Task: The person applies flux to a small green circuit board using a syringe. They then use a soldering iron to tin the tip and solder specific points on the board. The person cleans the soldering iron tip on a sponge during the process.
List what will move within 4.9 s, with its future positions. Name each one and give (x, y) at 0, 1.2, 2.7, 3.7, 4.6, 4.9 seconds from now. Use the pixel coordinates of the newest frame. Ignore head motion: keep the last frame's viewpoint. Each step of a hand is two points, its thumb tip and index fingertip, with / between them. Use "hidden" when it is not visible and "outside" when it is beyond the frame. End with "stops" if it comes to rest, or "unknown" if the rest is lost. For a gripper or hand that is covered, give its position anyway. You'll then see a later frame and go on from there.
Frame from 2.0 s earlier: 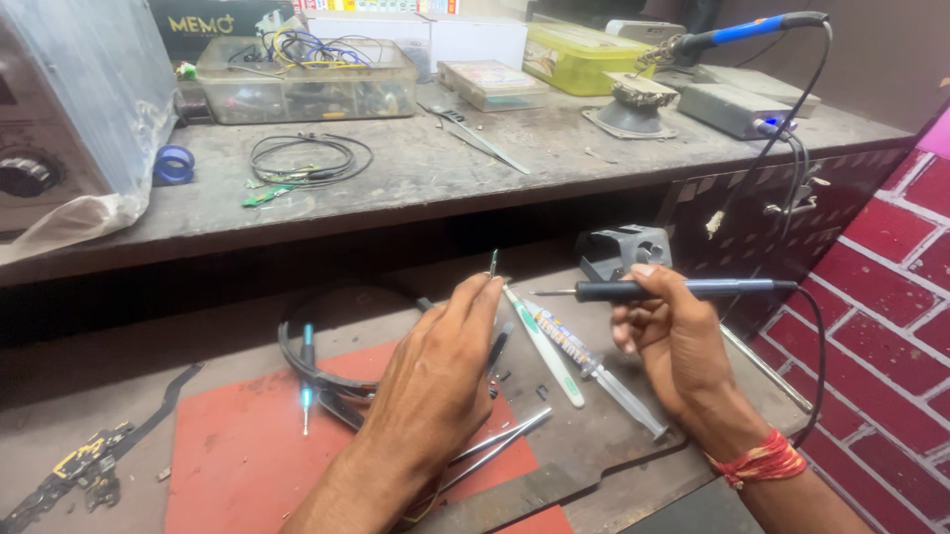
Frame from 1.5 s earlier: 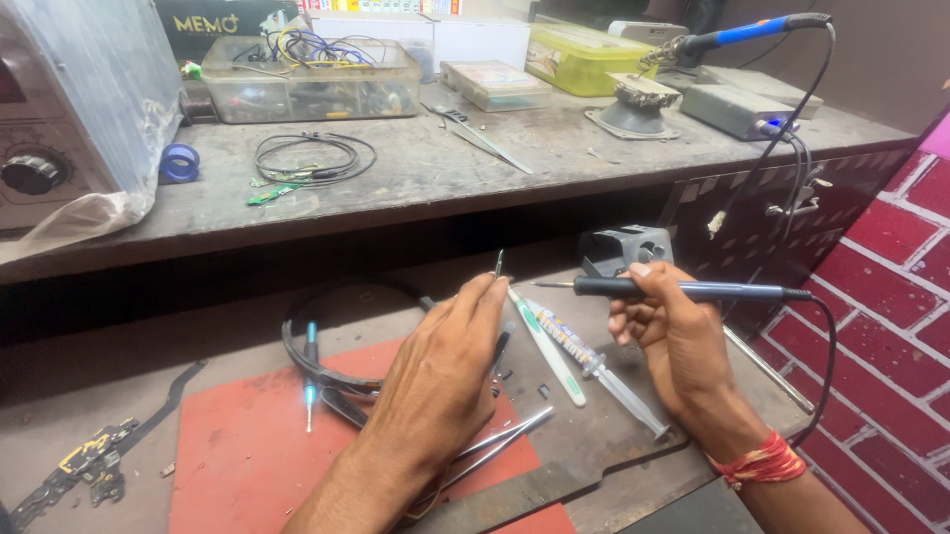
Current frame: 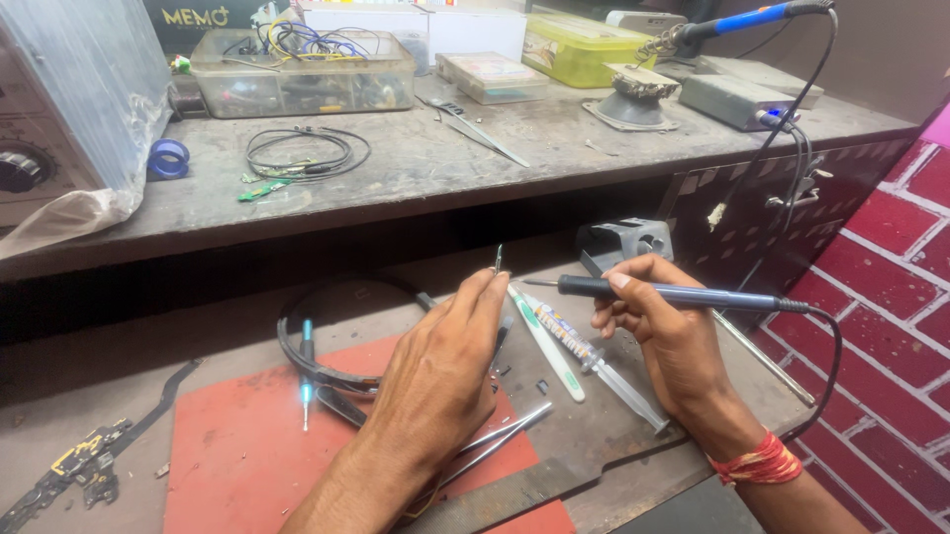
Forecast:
grey-blue soldering iron with black grip: (665, 294) (664, 295) (665, 295) (666, 292) (694, 296) (704, 291)
small green circuit board with wires: (499, 263) (500, 264) (502, 263) (504, 264) (509, 287) (522, 298)
left hand: (469, 355)/(497, 274) (471, 359)/(500, 276) (471, 363)/(500, 276) (466, 363)/(503, 277) (514, 328)/(519, 303) (514, 334)/(526, 320)
right hand: (622, 281)/(610, 288) (622, 283)/(610, 289) (622, 283)/(610, 289) (622, 281)/(610, 286) (657, 278)/(641, 281) (671, 271)/(655, 272)

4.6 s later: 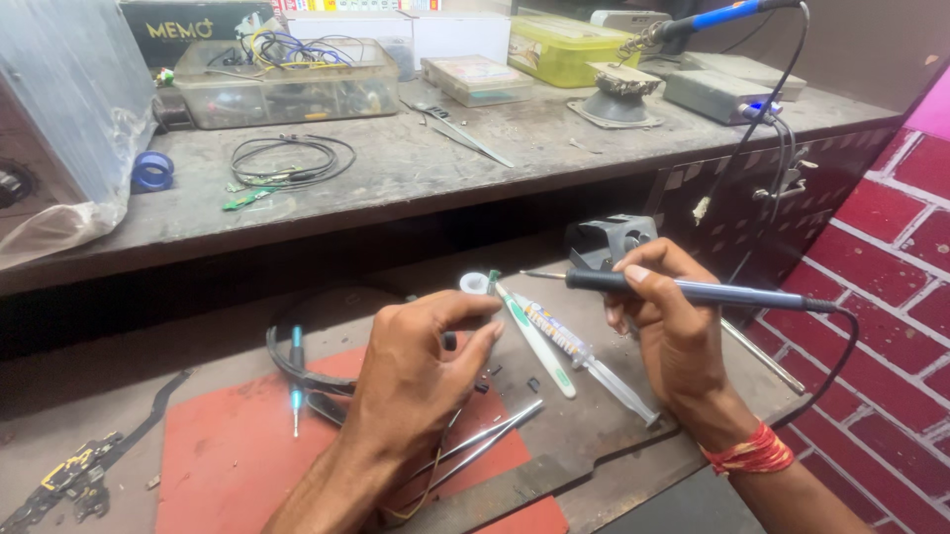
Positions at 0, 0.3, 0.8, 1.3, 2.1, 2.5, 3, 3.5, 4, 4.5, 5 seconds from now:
grey-blue soldering iron with black grip: (675, 289) (685, 284) (681, 290) (669, 334) (664, 338) (645, 324) (644, 311) (640, 312) (634, 326) stops
small green circuit board with wires: (491, 286) (505, 297) (472, 312) (462, 334) (464, 353) (455, 352) (417, 332) (432, 342) (443, 355) stops
left hand: (497, 327)/(502, 302) (497, 332)/(509, 318) (477, 349)/(474, 305) (464, 366)/(466, 320) (460, 379)/(465, 338) (452, 370)/(458, 341) (420, 346)/(425, 312) (432, 357)/(434, 327) (445, 370)/(446, 335) (450, 370)/(452, 340) (450, 370)/(451, 342)
right hand: (639, 273)/(623, 276) (652, 266)/(637, 267) (654, 272)/(610, 268) (599, 326)/(597, 300) (632, 363)/(613, 347) (629, 340)/(604, 325) (603, 332)/(609, 308) (603, 331)/(604, 299) (593, 350)/(600, 320) (589, 357)/(595, 328) (588, 357)/(594, 329)

